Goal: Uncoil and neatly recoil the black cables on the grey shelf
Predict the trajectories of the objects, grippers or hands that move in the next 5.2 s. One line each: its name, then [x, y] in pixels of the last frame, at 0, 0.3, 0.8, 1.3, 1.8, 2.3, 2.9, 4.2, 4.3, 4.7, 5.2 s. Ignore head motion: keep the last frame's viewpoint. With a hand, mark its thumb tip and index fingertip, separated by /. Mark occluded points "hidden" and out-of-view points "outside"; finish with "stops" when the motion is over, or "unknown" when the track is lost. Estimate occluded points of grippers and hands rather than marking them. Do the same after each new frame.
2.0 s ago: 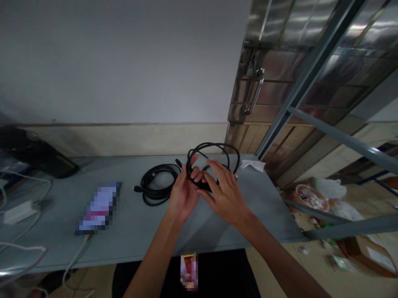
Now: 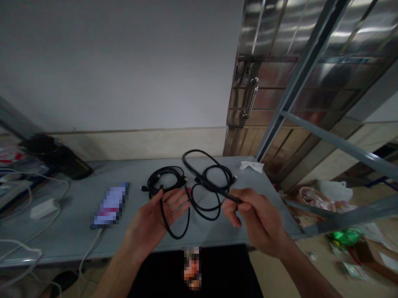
black cable: [196, 195] [188, 204] [186, 193] [169, 174] [168, 177] [170, 174] [166, 174] [169, 174] [169, 174] [169, 170] [169, 170]
black cable: [217, 178] [217, 178] [217, 178] [217, 178] [217, 178] [217, 178] [217, 178] [222, 172] [222, 171] [222, 168] [220, 167]
left hand: [168, 193]/[179, 185] [174, 193]/[183, 183] [168, 181]/[170, 178] [160, 174]/[159, 175] [156, 182]/[150, 173] [166, 188]/[171, 180] [175, 192]/[176, 184] [176, 192]/[174, 183] [176, 192]/[174, 182] [192, 189]/[191, 181] [212, 168]/[211, 164]
right hand: [234, 206]/[224, 211] [213, 223]/[204, 233] [192, 222]/[190, 220] [170, 203]/[176, 197] [171, 200]/[175, 194] [174, 195]/[174, 189] [189, 186]/[188, 174] [212, 181]/[216, 179] [212, 181]/[216, 179] [216, 179]/[215, 176] [211, 180]/[209, 173]

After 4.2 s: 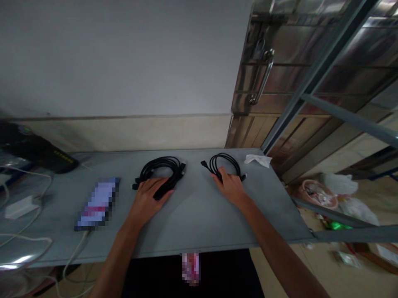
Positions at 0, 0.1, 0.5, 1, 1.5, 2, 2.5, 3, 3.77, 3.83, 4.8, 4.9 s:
black cable: [225, 168] [224, 167] [224, 164] [222, 164] [214, 163] [219, 162] [222, 162] [219, 160] [218, 158] [213, 158] [204, 169] [202, 171]
left hand: [172, 190]/[169, 179] [171, 190]/[170, 178] [189, 188]/[189, 178] [213, 164]/[212, 158] [196, 160]/[195, 158] [188, 157]/[191, 159] [186, 156]/[185, 162] [164, 152]/[167, 152] [176, 153]/[180, 150] [177, 153]/[184, 152] [193, 161]/[204, 168] [193, 164]/[200, 167]
right hand: [212, 176]/[217, 175] [213, 176]/[217, 174] [217, 175]/[216, 172] [212, 177]/[209, 169] [235, 163]/[228, 164] [269, 158]/[256, 161] [278, 159]/[265, 162] [288, 161]/[273, 162] [264, 163]/[253, 163] [252, 164]/[243, 165] [195, 198]/[198, 193] [192, 200]/[198, 192]

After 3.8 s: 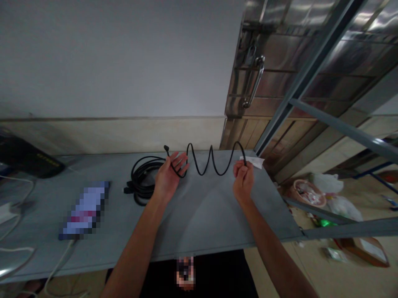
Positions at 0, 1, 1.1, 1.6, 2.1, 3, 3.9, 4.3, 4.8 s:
black cable: [146, 172] [146, 172] [146, 172] [146, 172] [146, 172] [203, 177] stops
black cable: [207, 160] [197, 171] [195, 173] [152, 178] [159, 180] [207, 174] stops
bundle of coiled black cables: [145, 183] [145, 183] [145, 183] [145, 183] [145, 183] [202, 182] stops
left hand: [170, 155]/[178, 154] [187, 163]/[198, 170] [186, 166]/[194, 170] [139, 177]/[138, 170] [146, 178]/[138, 169] [152, 180]/[155, 176] [143, 179]/[146, 178] stops
right hand: [245, 166]/[236, 167] [189, 201]/[192, 196] [186, 203]/[192, 194] [154, 195]/[159, 186] [151, 214]/[162, 191] [204, 196]/[211, 185] [245, 162]/[242, 173] stops

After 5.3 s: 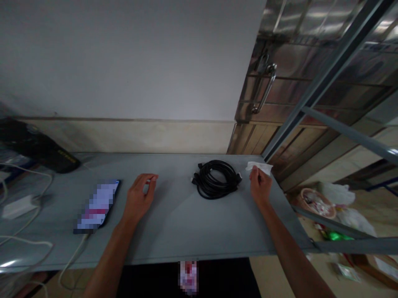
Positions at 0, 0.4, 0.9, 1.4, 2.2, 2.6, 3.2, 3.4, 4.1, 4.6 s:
black cable: [218, 176] [218, 176] [218, 176] [218, 175] [226, 163] [214, 153] [180, 125] [175, 133] [178, 148] [173, 158]
left hand: [155, 179]/[158, 179] [156, 180]/[157, 178] [155, 179]/[157, 179] [156, 181]/[158, 181] [158, 182]/[161, 183] [159, 182]/[161, 180] [176, 201]/[166, 175] [171, 196]/[169, 175] [173, 149]/[186, 147] [153, 148]/[162, 150]
right hand: [255, 167]/[252, 180] [255, 168]/[252, 180] [227, 184]/[233, 176] [208, 194]/[215, 186] [221, 161]/[227, 166] unknown

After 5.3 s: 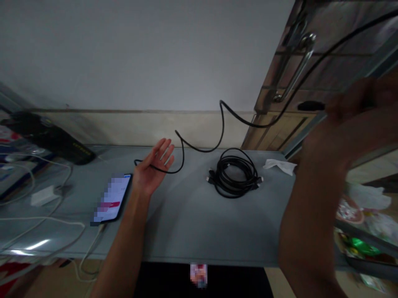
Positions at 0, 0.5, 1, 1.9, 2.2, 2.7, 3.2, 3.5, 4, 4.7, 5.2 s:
black cable: [235, 170] [235, 170] [235, 170] [235, 170] [235, 170] [235, 170] [235, 170] [235, 170] [233, 171] [235, 173] [238, 131]
black cable: [221, 128] [237, 136] [221, 139] [175, 161] [177, 163] [180, 166] [180, 171] [177, 173] [180, 177] stops
left hand: [156, 149]/[164, 141] [158, 153]/[162, 141] [164, 153]/[168, 148] [162, 151]/[170, 148] [166, 152]/[171, 151] [170, 158]/[170, 161] [173, 166]/[170, 160] [169, 165]/[169, 159] [168, 162]/[165, 153] [166, 156]/[165, 153] [171, 156]/[170, 151]

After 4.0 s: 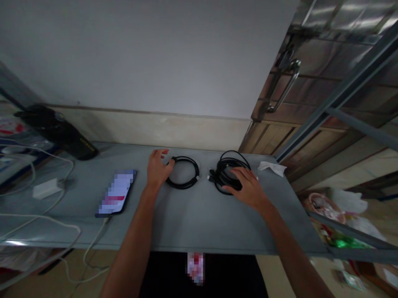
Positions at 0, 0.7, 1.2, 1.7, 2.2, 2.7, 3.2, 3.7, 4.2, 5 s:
black cable: [231, 170] [233, 171] [239, 132] [184, 143] [188, 147] [192, 157] [226, 139] [225, 140] [186, 150] [181, 157]
left hand: [171, 160]/[169, 152] [171, 154]/[170, 152] [176, 154]/[175, 150] [174, 150]/[184, 159] [179, 147]/[181, 160] [176, 150]/[178, 153] [157, 146]/[158, 154] [155, 146]/[163, 150] [164, 148]/[178, 146] [158, 148]/[166, 149]
right hand: [223, 184]/[227, 172] [231, 175]/[234, 174] [236, 128]/[247, 129] [182, 150]/[182, 146] [180, 157]/[182, 158] [197, 144]/[200, 149] [331, 84]/[309, 94] [357, 81]/[329, 80] [192, 140]/[191, 149] [178, 178]/[176, 172]

